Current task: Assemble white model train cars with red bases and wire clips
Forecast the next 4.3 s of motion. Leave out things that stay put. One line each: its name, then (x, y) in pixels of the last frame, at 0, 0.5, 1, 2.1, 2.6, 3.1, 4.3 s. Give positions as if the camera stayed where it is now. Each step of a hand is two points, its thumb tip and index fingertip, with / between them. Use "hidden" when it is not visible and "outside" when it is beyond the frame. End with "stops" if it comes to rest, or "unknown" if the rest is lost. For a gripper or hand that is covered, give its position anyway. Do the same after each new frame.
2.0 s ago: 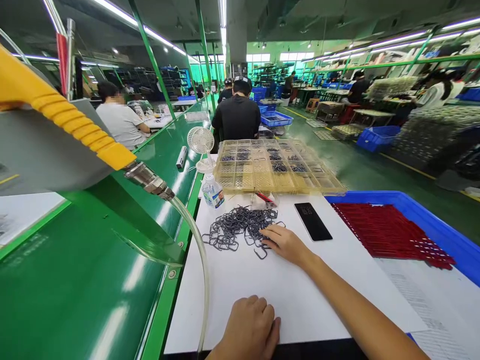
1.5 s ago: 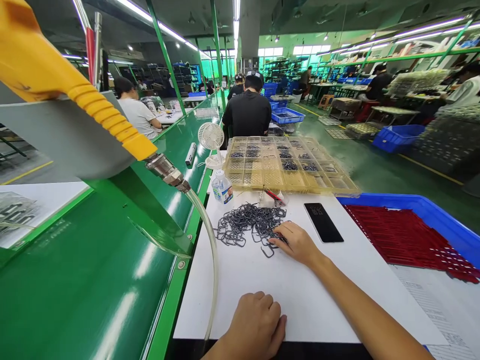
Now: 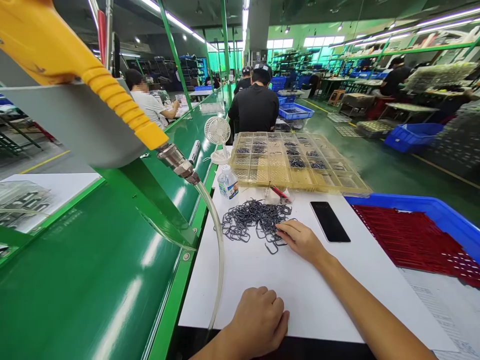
white model train car: (194, 153) (194, 153) (194, 153) (194, 153) (194, 153) (177, 201) hidden
yellow air blow gun: (81, 68) (81, 68) (81, 68) (81, 68) (81, 68) (81, 68) outside
left hand: (282, 313)/(275, 318) (283, 313)/(276, 318) (283, 313)/(274, 318) (194, 314)/(199, 302) unknown
right hand: (279, 231)/(272, 227) (280, 230)/(273, 229) (275, 238)/(274, 239) (277, 234)/(274, 236) (276, 229)/(272, 230) (279, 230)/(277, 234) outside

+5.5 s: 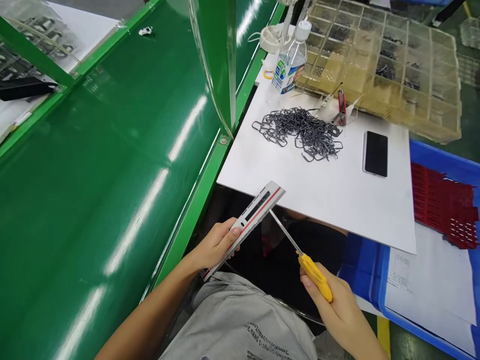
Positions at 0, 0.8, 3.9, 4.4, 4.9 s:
white model train car: (245, 228) (242, 224) hidden hidden (278, 269)
yellow air blow gun: (315, 276) (291, 296) hidden hidden outside
red train base: hidden hidden (473, 224) outside (345, 204)
right hand: (296, 280)/(295, 286) (286, 301)/(287, 305) outside (479, 236)/(453, 220) (360, 196)/(350, 194)

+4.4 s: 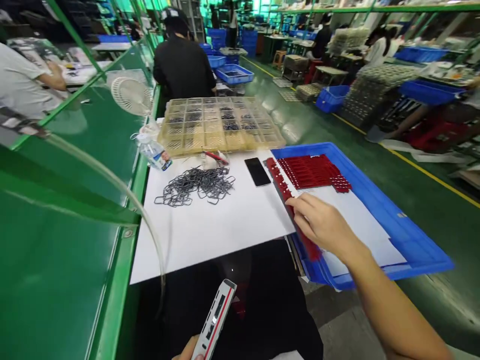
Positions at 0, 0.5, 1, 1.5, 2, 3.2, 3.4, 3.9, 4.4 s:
white model train car: hidden (213, 350) (196, 348) (196, 331) (238, 226) (220, 229) (211, 234) stops
red train base: (292, 207) (247, 227) (238, 222) (221, 233) hidden hidden hidden hidden hidden
right hand: (297, 210)/(286, 206) (253, 214)/(250, 214) (246, 216)/(245, 216) (233, 287)/(217, 254) (276, 219)/(273, 204) (260, 219)/(255, 207) (254, 225)/(248, 210) (254, 225)/(250, 209) (257, 229)/(254, 208)

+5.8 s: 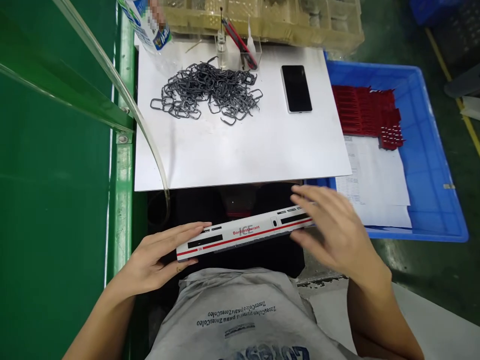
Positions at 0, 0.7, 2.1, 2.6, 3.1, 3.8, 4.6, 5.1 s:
white model train car: (250, 231) (245, 239) (226, 228) (256, 216) (269, 202) (232, 233) (197, 232) (205, 228)
dark U-shaped wire clip: (228, 120) (228, 120) (228, 120) (228, 120) (228, 120) (228, 120) (230, 120) (232, 135)
left hand: (195, 254)/(206, 227) (186, 274)/(185, 228) (231, 251)/(219, 243) (229, 266)/(231, 256) (226, 264)/(227, 214) (213, 301)/(231, 252) (195, 255)/(207, 237) (201, 250)/(212, 225)
right hand: (287, 229)/(283, 197) (252, 255)/(247, 221) (234, 210)/(233, 206) (278, 188)/(271, 187) (302, 176)/(292, 178) (238, 217)/(234, 202) (224, 116)/(226, 123) (234, 136)/(226, 139)

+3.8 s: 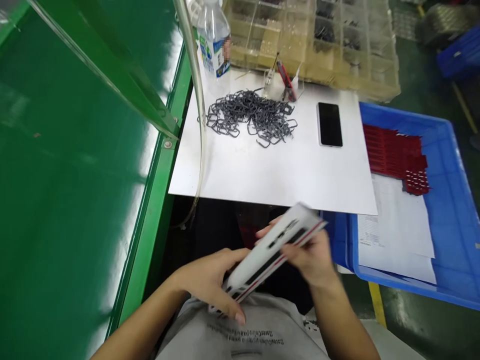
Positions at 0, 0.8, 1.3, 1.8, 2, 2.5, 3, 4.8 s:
white model train car: (266, 258) (224, 247) (229, 243) (231, 246) (232, 250) (249, 268) (256, 272) (69, 284)
dark U-shaped wire clip: (263, 143) (268, 145) (267, 158) (247, 221) (249, 230) (275, 254) (288, 258) hidden
left hand: (243, 328)/(256, 275) (225, 272)/(231, 253) (225, 266)/(233, 241) (230, 270)/(236, 254) (228, 279)/(233, 264) (241, 300)/(246, 289) (244, 299)/(251, 289) (117, 287)/(141, 271)
right hand: (280, 246)/(272, 228) (266, 142)/(265, 148) (271, 162)/(262, 163) (260, 223)/(243, 206) (256, 246)/(237, 224) (279, 277)/(272, 256) (303, 278)/(288, 260) (246, 245)/(242, 230)

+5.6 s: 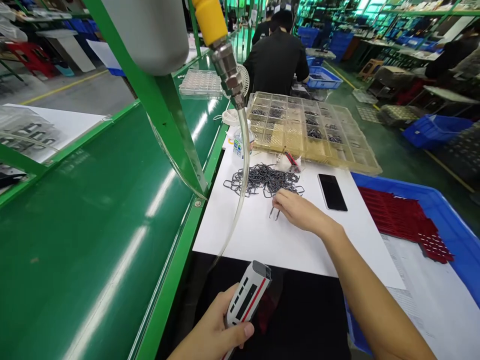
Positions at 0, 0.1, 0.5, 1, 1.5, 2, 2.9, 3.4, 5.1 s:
white model train car: (245, 302) (249, 305) (254, 301) (266, 313) (271, 320) (284, 336) outside outside outside
dark U-shaped wire clip: (275, 212) (282, 224) (281, 231) (285, 287) (289, 295) hidden hidden hidden hidden
left hand: (255, 329)/(255, 292) (257, 328)/(258, 302) (257, 322)/(254, 316) (268, 340)/(262, 333) (273, 351)/(264, 342) outside outside outside (288, 257)/(278, 259)
right hand: (276, 204)/(274, 210) (283, 213)/(281, 221) (283, 231)/(280, 226) (287, 296)/(278, 283) (293, 303)/(281, 290) (296, 341)/(292, 311) outside/(319, 356) unknown

